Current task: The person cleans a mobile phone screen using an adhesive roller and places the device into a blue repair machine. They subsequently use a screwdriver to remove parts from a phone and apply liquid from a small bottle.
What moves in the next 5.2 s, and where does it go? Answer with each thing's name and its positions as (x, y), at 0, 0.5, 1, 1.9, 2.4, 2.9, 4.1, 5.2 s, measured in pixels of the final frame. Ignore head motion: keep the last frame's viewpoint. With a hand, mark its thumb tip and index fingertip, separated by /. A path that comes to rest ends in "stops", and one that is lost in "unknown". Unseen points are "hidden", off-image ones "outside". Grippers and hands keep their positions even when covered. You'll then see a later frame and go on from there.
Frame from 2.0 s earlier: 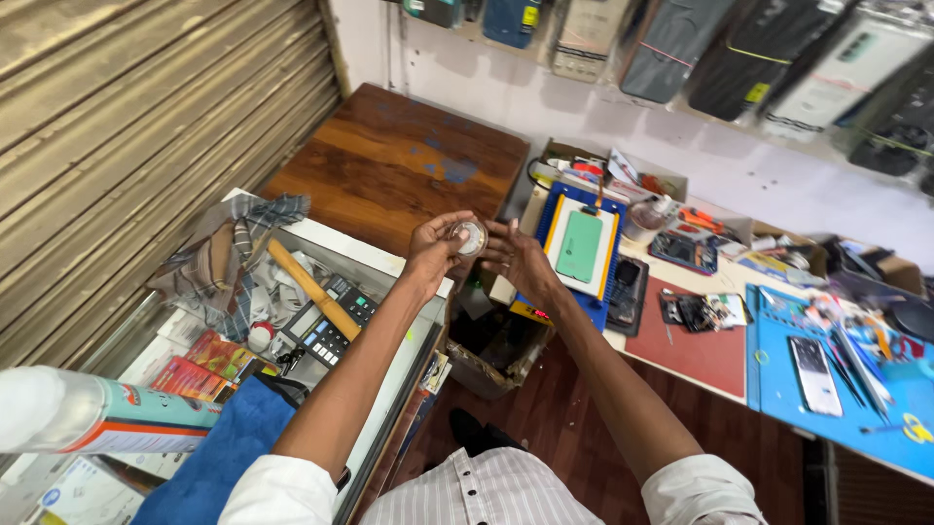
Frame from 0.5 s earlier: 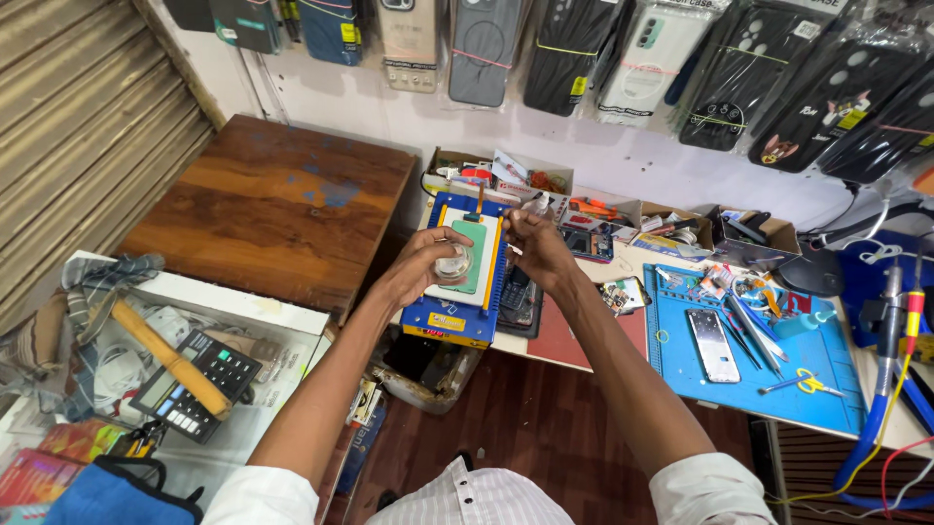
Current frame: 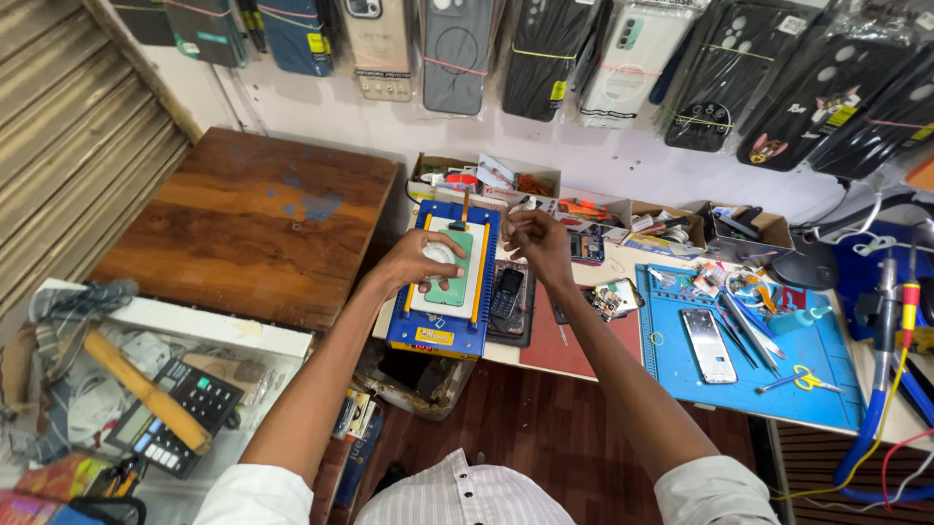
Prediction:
small round spool of cutting wire: (438, 258) (424, 240) (431, 249) (413, 261) (422, 244) (429, 211) (440, 189) hidden
left hand: (460, 277)/(460, 263) (443, 258)/(444, 248) (447, 259)/(455, 246) (430, 266)/(425, 245) (429, 259)/(432, 256) (442, 223)/(444, 223) (462, 196)/(461, 196) (457, 227)/(458, 227)
right hand: (513, 229)/(510, 221) (507, 286)/(503, 292) (498, 218)/(491, 216) (478, 288)/(473, 285) (484, 260)/(480, 257) (478, 251)/(480, 242) (498, 214)/(498, 217) (478, 232)/(477, 230)

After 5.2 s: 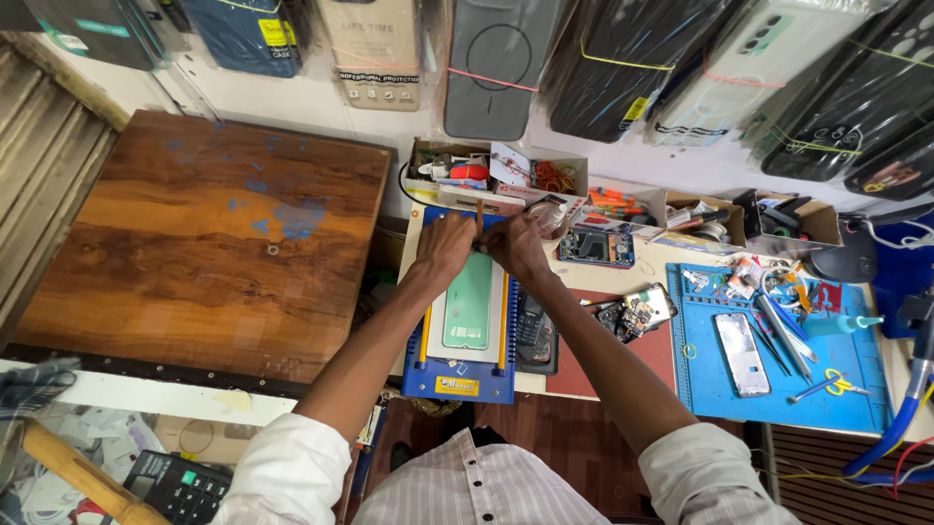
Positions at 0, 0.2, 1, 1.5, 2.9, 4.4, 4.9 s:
small round spool of cutting wire: hidden hidden hidden hidden (290, 179) (457, 219) (442, 230)
left hand: (462, 239)/(463, 238) (464, 236)/(465, 234) (470, 239)/(468, 236) (460, 241)/(458, 240) (289, 150)/(269, 141) (461, 219)/(463, 192) (460, 241)/(442, 208)
right hand: (487, 241)/(486, 239) (489, 236)/(488, 241) (481, 249)/(493, 243) (469, 248)/(487, 236) (481, 267)/(477, 259) (544, 201)/(536, 201) (489, 239)/(486, 239)

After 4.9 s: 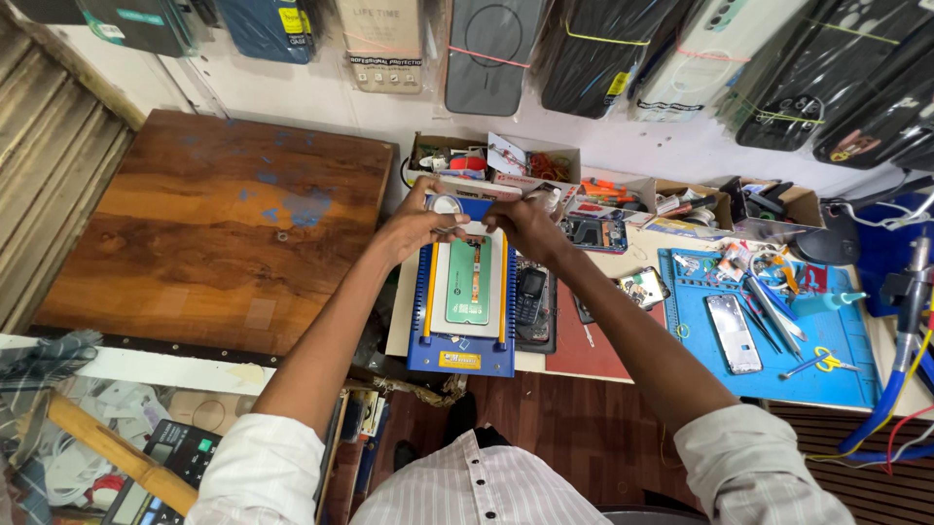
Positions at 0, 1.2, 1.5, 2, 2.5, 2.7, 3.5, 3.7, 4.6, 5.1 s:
small round spool of cutting wire: (445, 210) (425, 211) (418, 215) (427, 203) (415, 208) (420, 224) (356, 186) (340, 182) (402, 212) (438, 217)
left hand: (463, 219)/(445, 191) (449, 228)/(442, 207) (443, 232)/(431, 205) (447, 208)/(439, 192) (442, 214)/(432, 198) (444, 232)/(441, 214) (382, 187)/(380, 174) (371, 183)/(366, 169) (426, 230)/(428, 218) (462, 224)/(457, 210)
right hand: (491, 216)/(487, 218) (492, 215)/(492, 214) (495, 212)/(499, 223) (504, 168)/(504, 170) (483, 172)/(480, 187) (480, 183)/(478, 196) (522, 190)/(520, 204) (533, 205)/(539, 228) (521, 227)/(527, 238) (496, 198)/(490, 177)

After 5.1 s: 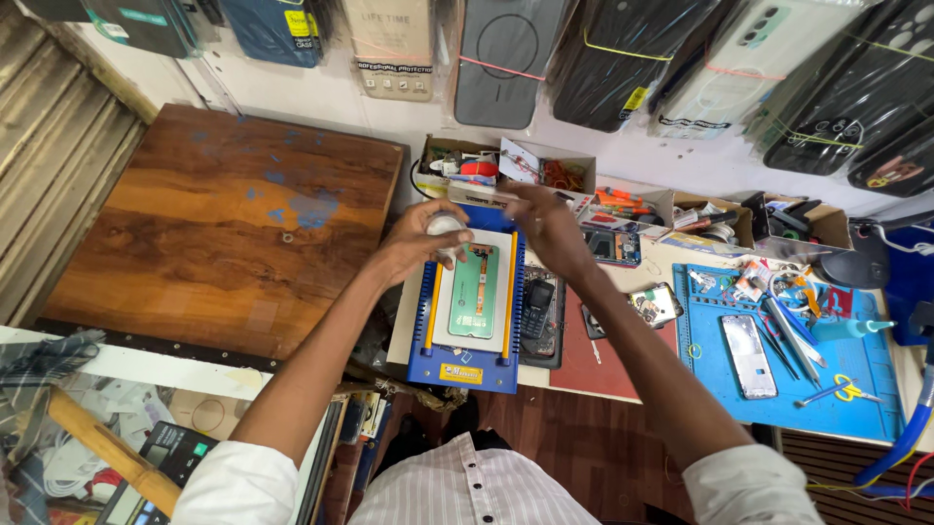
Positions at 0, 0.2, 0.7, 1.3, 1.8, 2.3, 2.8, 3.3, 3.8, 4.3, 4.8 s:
small round spool of cutting wire: (445, 230) (433, 229) (424, 233) (418, 231) (413, 231) (444, 251) (424, 224) (420, 237) stops
left hand: (469, 239)/(465, 223) (457, 238)/(442, 216) (446, 243)/(444, 216) (436, 245)/(439, 218) (436, 249)/(431, 224) (463, 280)/(462, 264) (443, 243)/(439, 225) (447, 250)/(429, 236) stops
right hand: (505, 216)/(500, 193) (505, 245)/(508, 240) (505, 224)/(525, 236) (513, 241)/(526, 250) (530, 227)/(519, 217) (596, 142)/(571, 132) (527, 231)/(533, 248) (505, 230)/(522, 238) stops

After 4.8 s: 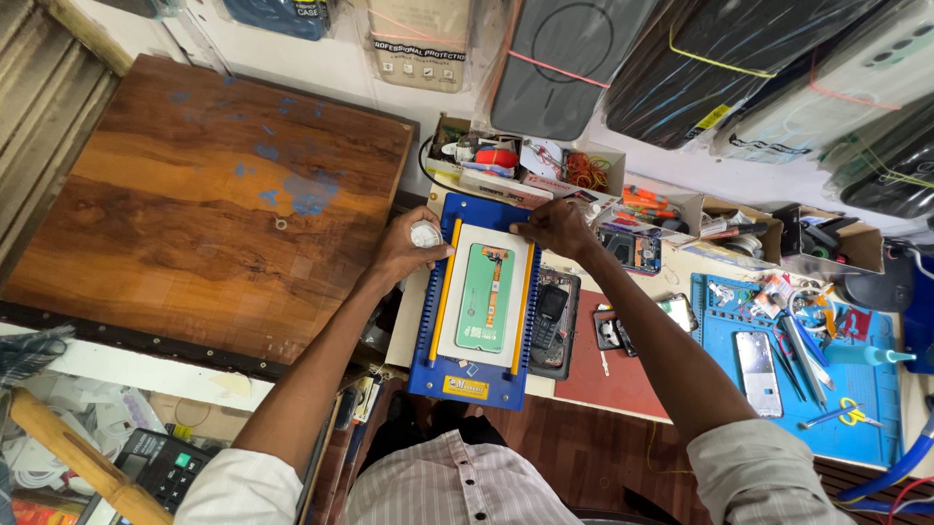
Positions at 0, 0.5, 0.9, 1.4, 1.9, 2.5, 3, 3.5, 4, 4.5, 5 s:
small round spool of cutting wire: (425, 235) (424, 236) (424, 237) (424, 238) (423, 235) (436, 227) (439, 230) (433, 232) (436, 229) (444, 232) (426, 244)
right hand: (515, 230)/(536, 241) (514, 231)/(532, 239) (513, 230)/(530, 237) (514, 231)/(532, 239) (514, 237)/(532, 242) (531, 249)/(549, 262) (537, 263)/(555, 281) (532, 265)/(545, 288) (534, 270)/(543, 298) (539, 285)/(542, 317) (539, 268)/(545, 278)

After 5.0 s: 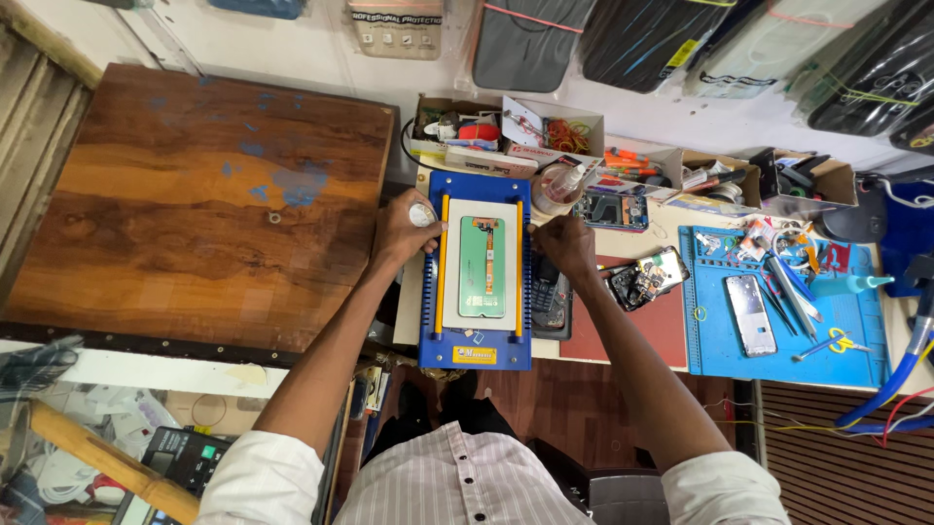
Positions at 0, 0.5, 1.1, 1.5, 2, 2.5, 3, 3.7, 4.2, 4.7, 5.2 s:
small round spool of cutting wire: (420, 214) (414, 218) (412, 215) (407, 216) (413, 215) (390, 222) (389, 227) (414, 206) (426, 204) (416, 220) (403, 231)
left hand: (444, 226)/(432, 214) (439, 225)/(425, 215) (437, 222)/(424, 210) (432, 222)/(418, 212) (431, 229)/(421, 206) (413, 231)/(400, 211) (413, 235)/(396, 216) (438, 218)/(425, 200) (447, 219)/(436, 202) (441, 227)/(426, 210) (428, 235)/(412, 221)
right hand: (533, 228)/(540, 239) (592, 222)/(591, 214) (596, 285)/(587, 290) (573, 212)/(594, 172) (538, 234)/(548, 254) (521, 228)/(529, 252) (524, 233)/(534, 260) (539, 258)/(546, 285) (538, 275)/(543, 306) (537, 267)/(539, 294) (529, 256)/(533, 284)

